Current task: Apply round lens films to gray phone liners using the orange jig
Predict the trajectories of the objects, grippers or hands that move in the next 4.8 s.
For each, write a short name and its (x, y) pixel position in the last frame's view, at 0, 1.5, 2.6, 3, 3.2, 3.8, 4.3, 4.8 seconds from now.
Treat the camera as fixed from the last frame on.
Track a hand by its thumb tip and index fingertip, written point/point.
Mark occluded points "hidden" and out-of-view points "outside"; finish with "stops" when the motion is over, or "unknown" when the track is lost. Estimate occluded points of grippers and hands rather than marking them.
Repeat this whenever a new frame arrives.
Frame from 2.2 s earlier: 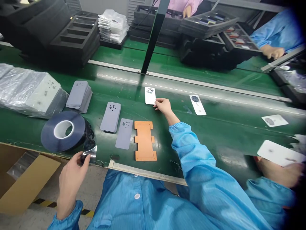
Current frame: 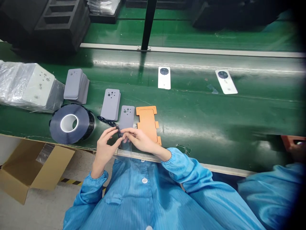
white and gray phone back panel: (127, 119) (127, 119) (127, 119) (127, 119) (127, 119) (128, 120) (127, 126) (125, 122)
round black lens film: (119, 133) (145, 123) (148, 115) stops
clear lens film carrier strip on a roll: (108, 121) (93, 134) stops
left hand: (120, 137)/(119, 130) (138, 125)/(138, 122) (143, 116)/(140, 115) (143, 117)/(140, 115) (142, 117)/(140, 115) (128, 129)/(120, 124) (125, 134)/(115, 130) (123, 132)/(117, 128)
right hand: (125, 134)/(119, 133) (150, 121)/(148, 120) (154, 114)/(151, 112) (153, 114)/(152, 113) (154, 114)/(153, 113) (156, 114)/(153, 113) (157, 115)/(154, 114) (161, 111)/(159, 111)

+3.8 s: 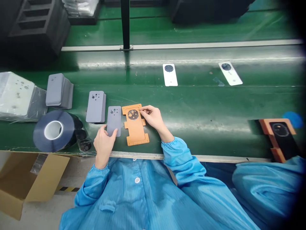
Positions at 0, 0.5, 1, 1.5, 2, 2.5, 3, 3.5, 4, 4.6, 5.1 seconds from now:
white and gray phone back panel: (114, 121) (113, 126) (113, 124) (112, 125) (130, 122) (136, 124) (135, 124) (133, 123) (133, 123) (137, 117) (126, 121)
round black lens film: (133, 114) (133, 114) (133, 114) (133, 114) hidden hidden hidden hidden hidden hidden (123, 110)
left hand: (115, 129)/(108, 125) (113, 134)/(103, 132) (111, 133)/(105, 130) (109, 135)/(101, 131) (126, 132)/(118, 126) (137, 144)/(138, 133) (135, 144)/(140, 134) (136, 143)/(140, 133) (135, 142)/(139, 132) (134, 130)/(132, 121) (121, 123)/(120, 118)
right hand: (141, 112)/(140, 111) (143, 112)/(140, 112) (145, 108)/(144, 108) (145, 110)/(143, 109) (135, 115)/(133, 103) (140, 115)/(134, 107) (137, 115)/(132, 108) (134, 122)/(128, 115) (135, 121)/(130, 115) (141, 119)/(142, 110) (132, 127)/(129, 121)

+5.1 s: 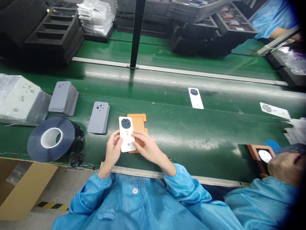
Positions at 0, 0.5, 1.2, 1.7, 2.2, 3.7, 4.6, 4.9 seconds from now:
white and gray phone back panel: (127, 134) (135, 103) (140, 96) stops
round black lens film: (126, 123) (133, 94) (141, 91) stops
round black lens film: hidden hidden hidden (82, 158) (99, 146) (122, 142) (139, 126) (139, 126)
clear lens film carrier strip on a roll: (77, 148) (77, 148) (77, 149) (81, 146) (93, 138) (79, 142) stops
left hand: (123, 137)/(121, 131) (106, 142)/(103, 135) (71, 156)/(66, 155) (84, 160)/(84, 162) (101, 158)/(102, 147) (117, 140)/(117, 139) (132, 122)/(133, 117) (132, 125)/(134, 117)
right hand: (133, 142)/(130, 135) (141, 109)/(141, 105) (146, 103)/(141, 95) unknown

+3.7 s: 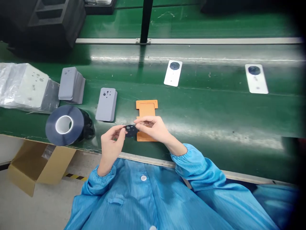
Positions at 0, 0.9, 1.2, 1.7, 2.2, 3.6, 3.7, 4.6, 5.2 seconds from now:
white and gray phone back panel: (106, 104) (106, 104) (106, 104) (106, 104) (106, 104) (106, 104) (106, 104) (120, 108) (154, 120)
round black lens film: (131, 130) (150, 114) (150, 114) (150, 114) (150, 114) (150, 113) (151, 113) (150, 113) hidden
left hand: (125, 128)/(125, 128) (142, 110)/(143, 104) (142, 112)/(144, 104) (142, 114)/(144, 103) (143, 114)/(144, 103) (143, 113)/(142, 103) (143, 113)/(142, 103) (128, 121)/(134, 122) (152, 148)/(155, 146)
right hand: (135, 125)/(133, 123) (156, 111)/(152, 111) (157, 111)/(153, 110) (157, 111)/(152, 110) (158, 109)/(158, 108) (161, 116)/(159, 110) (162, 116)/(159, 110) (161, 110)/(159, 108) (160, 113)/(157, 100)

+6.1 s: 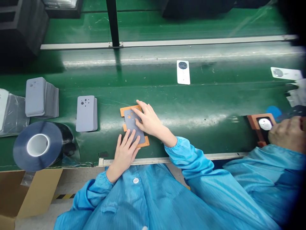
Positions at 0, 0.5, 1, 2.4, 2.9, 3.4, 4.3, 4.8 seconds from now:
white and gray phone back panel: (134, 126) (132, 125) (134, 127) (132, 74) (116, 78) stops
round black lens film: hidden hidden hidden (128, 67) (109, 69) stops
clear lens film carrier strip on a roll: (69, 147) (69, 147) (69, 147) (71, 152) (75, 145) (85, 140) (82, 138) (72, 145)
left hand: (137, 147)/(140, 136) (137, 147)/(140, 136) (130, 138)/(130, 132) (74, 162)/(71, 162) (89, 150)/(89, 158) (97, 149)/(98, 145) (91, 146)/(93, 144) (78, 147)/(79, 147)
right hand: (137, 120)/(131, 110) (132, 125)/(127, 118) (138, 128)/(137, 120) (138, 75)/(139, 74) unknown

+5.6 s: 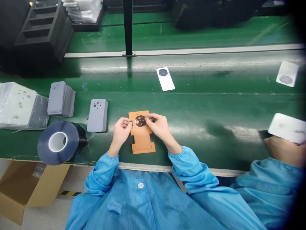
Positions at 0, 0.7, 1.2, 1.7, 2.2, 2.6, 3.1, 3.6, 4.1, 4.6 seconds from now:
gray phone back panel: (97, 116) (97, 116) (97, 116) (97, 116) (97, 116) (97, 116) (104, 118) (109, 118) (104, 120) (126, 125)
left hand: (133, 123)/(130, 122) (134, 122)/(131, 122) (134, 122)/(132, 122) (135, 123)/(132, 121) (135, 123)/(132, 124) (116, 120)/(121, 129) (111, 127)/(116, 131) (105, 126)/(118, 127) (107, 128)/(114, 128) (124, 136)/(133, 141)
right hand: (146, 120)/(143, 117) (147, 120)/(143, 117) (147, 120)/(145, 116) (148, 120)/(148, 115) (147, 121)/(147, 115) (151, 121)/(148, 115) (152, 121)/(149, 116) (151, 120)/(148, 115) (149, 118)/(147, 116) (138, 120)/(138, 110)

